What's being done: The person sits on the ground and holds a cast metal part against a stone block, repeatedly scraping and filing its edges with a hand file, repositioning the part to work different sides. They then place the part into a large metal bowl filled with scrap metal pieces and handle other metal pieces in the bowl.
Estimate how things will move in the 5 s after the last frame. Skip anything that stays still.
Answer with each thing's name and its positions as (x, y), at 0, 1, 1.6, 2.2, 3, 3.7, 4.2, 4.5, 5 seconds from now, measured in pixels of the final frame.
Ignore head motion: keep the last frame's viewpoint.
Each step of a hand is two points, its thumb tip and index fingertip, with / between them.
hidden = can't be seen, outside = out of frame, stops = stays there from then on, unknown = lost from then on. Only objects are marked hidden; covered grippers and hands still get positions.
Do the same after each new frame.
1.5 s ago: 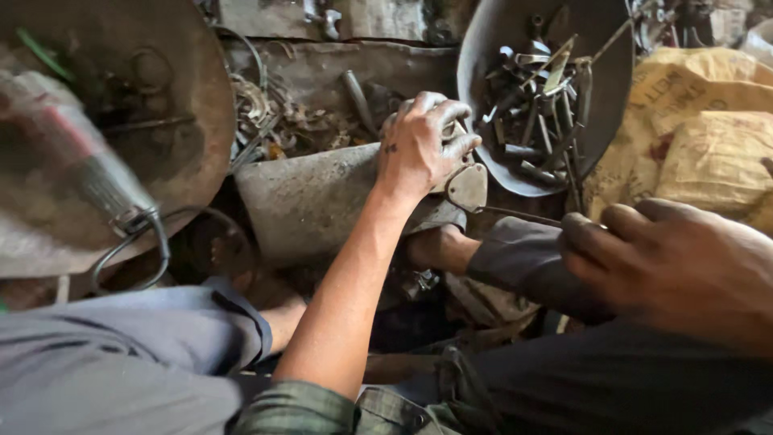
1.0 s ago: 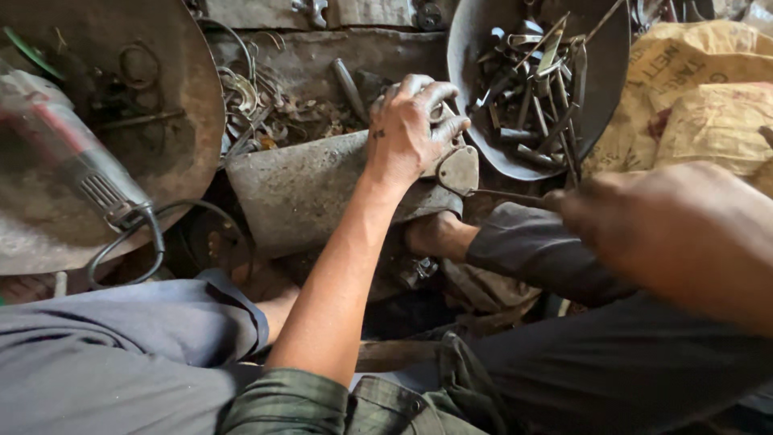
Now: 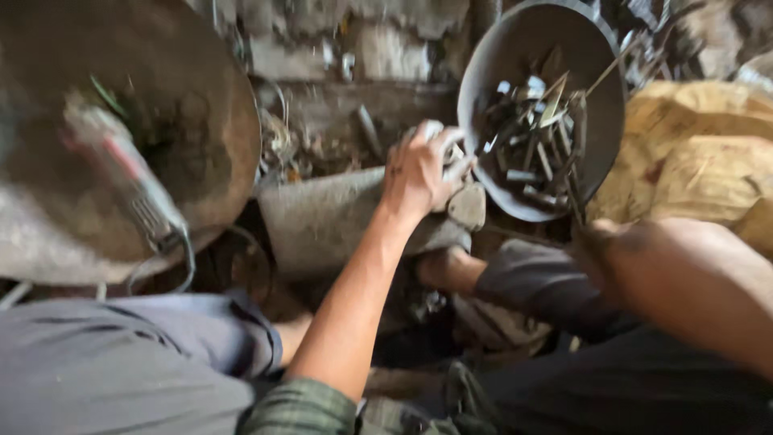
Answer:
cast metal housing with cover plate: (461, 188) (454, 184) (454, 191) (443, 195) (438, 194) (448, 192) (452, 195) (453, 198) (461, 204)
black-handled screwdriver-like tool: (568, 243) (614, 222) (612, 260) (631, 279) (636, 289) (653, 276) (657, 252) (620, 266) (528, 281)
left hand: (472, 161)/(461, 131) (485, 221)/(518, 209) (488, 232)/(508, 216) (459, 230)/(494, 208) (462, 226)/(484, 210) (469, 224)/(492, 212) (478, 225)/(496, 211) (488, 233)/(493, 219) (491, 234)/(499, 225)
right hand: (597, 263)/(613, 252) (604, 187)/(624, 158) (595, 250)/(615, 211) (613, 263)/(641, 233) (617, 268)/(651, 238) (633, 263)/(669, 239) (668, 235)/(734, 204) (637, 235)/(679, 208) (536, 221)/(558, 199)

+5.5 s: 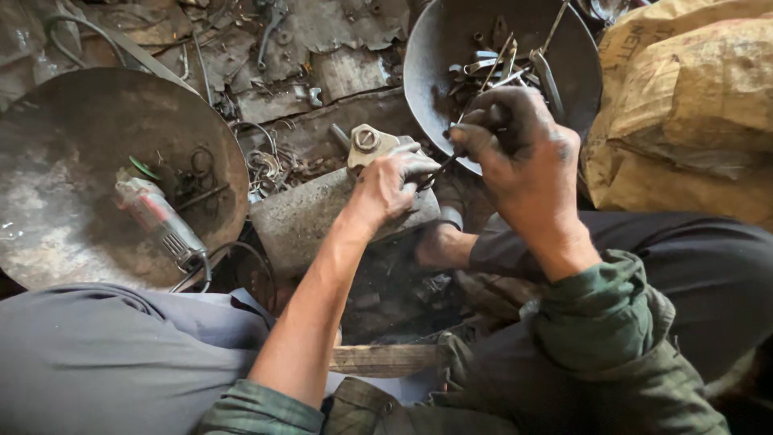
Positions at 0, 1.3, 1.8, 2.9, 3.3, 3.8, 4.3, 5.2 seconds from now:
black-handled screwdriver-like tool: (457, 155) (459, 143) (461, 147) (459, 147) (466, 148) (457, 138) stops
left hand: (408, 185)/(434, 163) (427, 182)/(437, 162) (427, 183)/(438, 162) (424, 179)/(432, 162) (418, 183)/(434, 164) (429, 181)/(435, 167) (424, 177)/(432, 162) (416, 183)/(431, 163)
right hand: (461, 125)/(483, 106) (462, 122)/(470, 71) (457, 126)/(462, 82) (459, 129)/(463, 92) (462, 126)/(468, 89) (462, 122)/(457, 87) (464, 112)/(470, 69) (457, 120)/(451, 79)

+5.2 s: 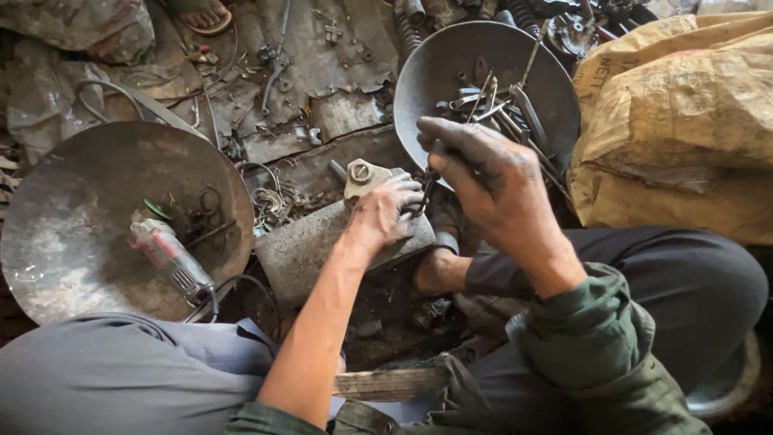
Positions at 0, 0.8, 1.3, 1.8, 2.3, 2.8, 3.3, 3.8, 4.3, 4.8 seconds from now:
black-handled screwdriver-like tool: (431, 175) (443, 170) (439, 171) (451, 172) (504, 228) (480, 203) (501, 228) (461, 236) (450, 292) (474, 119)
left hand: (408, 214)/(422, 195) (417, 211)/(420, 193) (416, 214)/(421, 197) (412, 215)/(421, 197) (421, 211)/(423, 199) (428, 209)/(424, 199) (271, 178)/(251, 156) (370, 200)/(345, 199) (394, 191)/(385, 165) (387, 250)/(384, 176)
right hand: (429, 160)/(420, 127) (432, 171)/(430, 134) (437, 163)/(429, 128) (436, 169)/(445, 137) (516, 124)/(508, 127) (456, 157)/(463, 159) (476, 151)/(473, 167) (431, 210)/(427, 191) (400, 273)/(394, 253) (489, 72)/(484, 62)

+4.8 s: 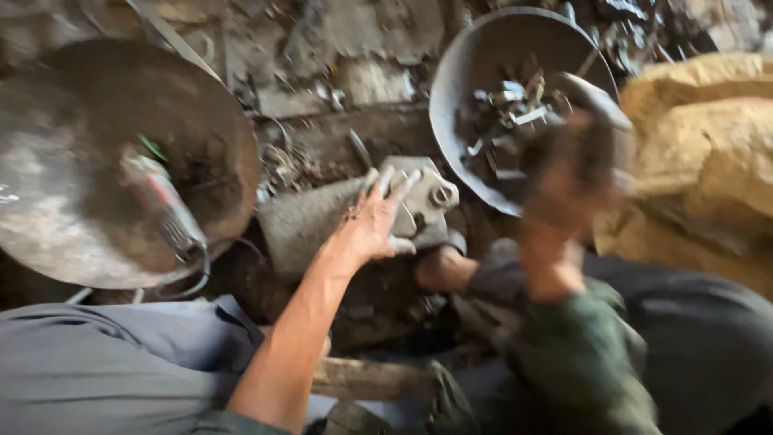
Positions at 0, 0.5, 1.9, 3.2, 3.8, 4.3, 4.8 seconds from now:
cast metal housing with cover plate: (419, 201) (405, 197) (401, 191) stops
black-handled screwdriver-like tool: (550, 151) (440, 204) (457, 214) (454, 207) (450, 209) (434, 201) (423, 206)
left hand: (400, 250)/(414, 173) (416, 242)/(403, 158) (428, 228)/(406, 153) (425, 230)/(405, 154) (423, 230)/(404, 155) (423, 234)/(406, 158) (413, 224)/(439, 195)
right hand: (585, 105)/(580, 91) (421, 191)/(424, 154) (476, 216)/(492, 205) (456, 211)/(479, 200) (449, 217)/(469, 206) (456, 243)/(437, 225) (444, 242)/(425, 228)

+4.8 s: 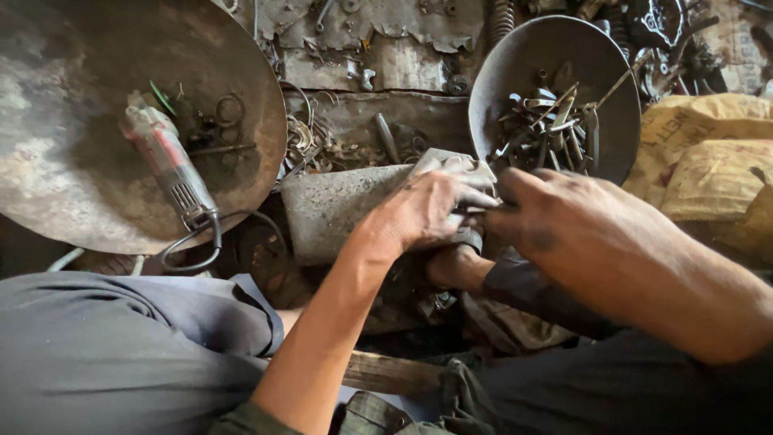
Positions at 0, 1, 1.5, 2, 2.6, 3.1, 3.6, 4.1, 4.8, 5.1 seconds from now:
cast metal housing with cover plate: (461, 188) (465, 193) (461, 190) (459, 196) (462, 197) (462, 198) (445, 188) (446, 200) (457, 199) (461, 195)
black-handled screwdriver-like tool: (501, 208) (528, 212) (506, 239) (512, 227) (519, 215) (507, 222) (491, 220) (476, 227) (495, 227) (509, 212)
left hand: (459, 223)/(490, 196) (475, 218)/(479, 203) (462, 218)/(459, 206) (457, 222)/(475, 207) (462, 225)/(474, 208) (452, 224)/(472, 212) (438, 216)/(448, 203) (448, 223)/(453, 210) (451, 212)/(453, 206) (451, 215)/(465, 206)
right hand: (522, 248)/(498, 231) (509, 268)/(519, 208) (512, 313)/(519, 240) (496, 237)/(525, 207) (511, 213)/(541, 188) (501, 215)/(543, 195) (508, 239)/(523, 212) (493, 238)/(481, 214) (489, 242)/(482, 206) (503, 214)/(527, 178)

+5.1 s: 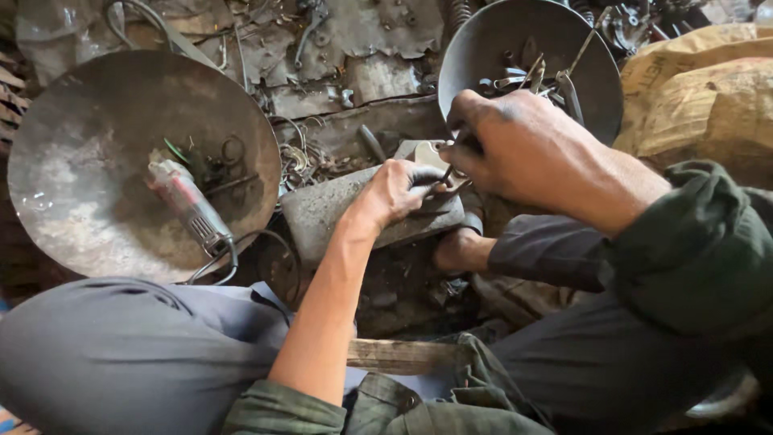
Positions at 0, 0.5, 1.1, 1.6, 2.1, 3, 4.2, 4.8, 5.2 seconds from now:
black-handled screwdriver-like tool: (457, 157) (452, 153) (453, 156) (444, 170) (459, 164) (444, 173) (461, 144) (463, 163) (464, 158)
left hand: (432, 188)/(444, 178) (433, 184)/(439, 174) (431, 192)/(439, 177) (431, 194)/(441, 185) (432, 190)/(444, 175) (442, 193)/(448, 182) (455, 175)/(459, 154) (456, 183)/(458, 150) (464, 184)/(466, 154)
right hand: (449, 159)/(466, 124) (445, 152)/(471, 119) (451, 160)/(463, 126) (453, 181)/(449, 155) (457, 168)/(470, 124) (453, 210)/(449, 163) (461, 155)/(468, 121) (470, 174)/(477, 126) (484, 144)/(480, 121)

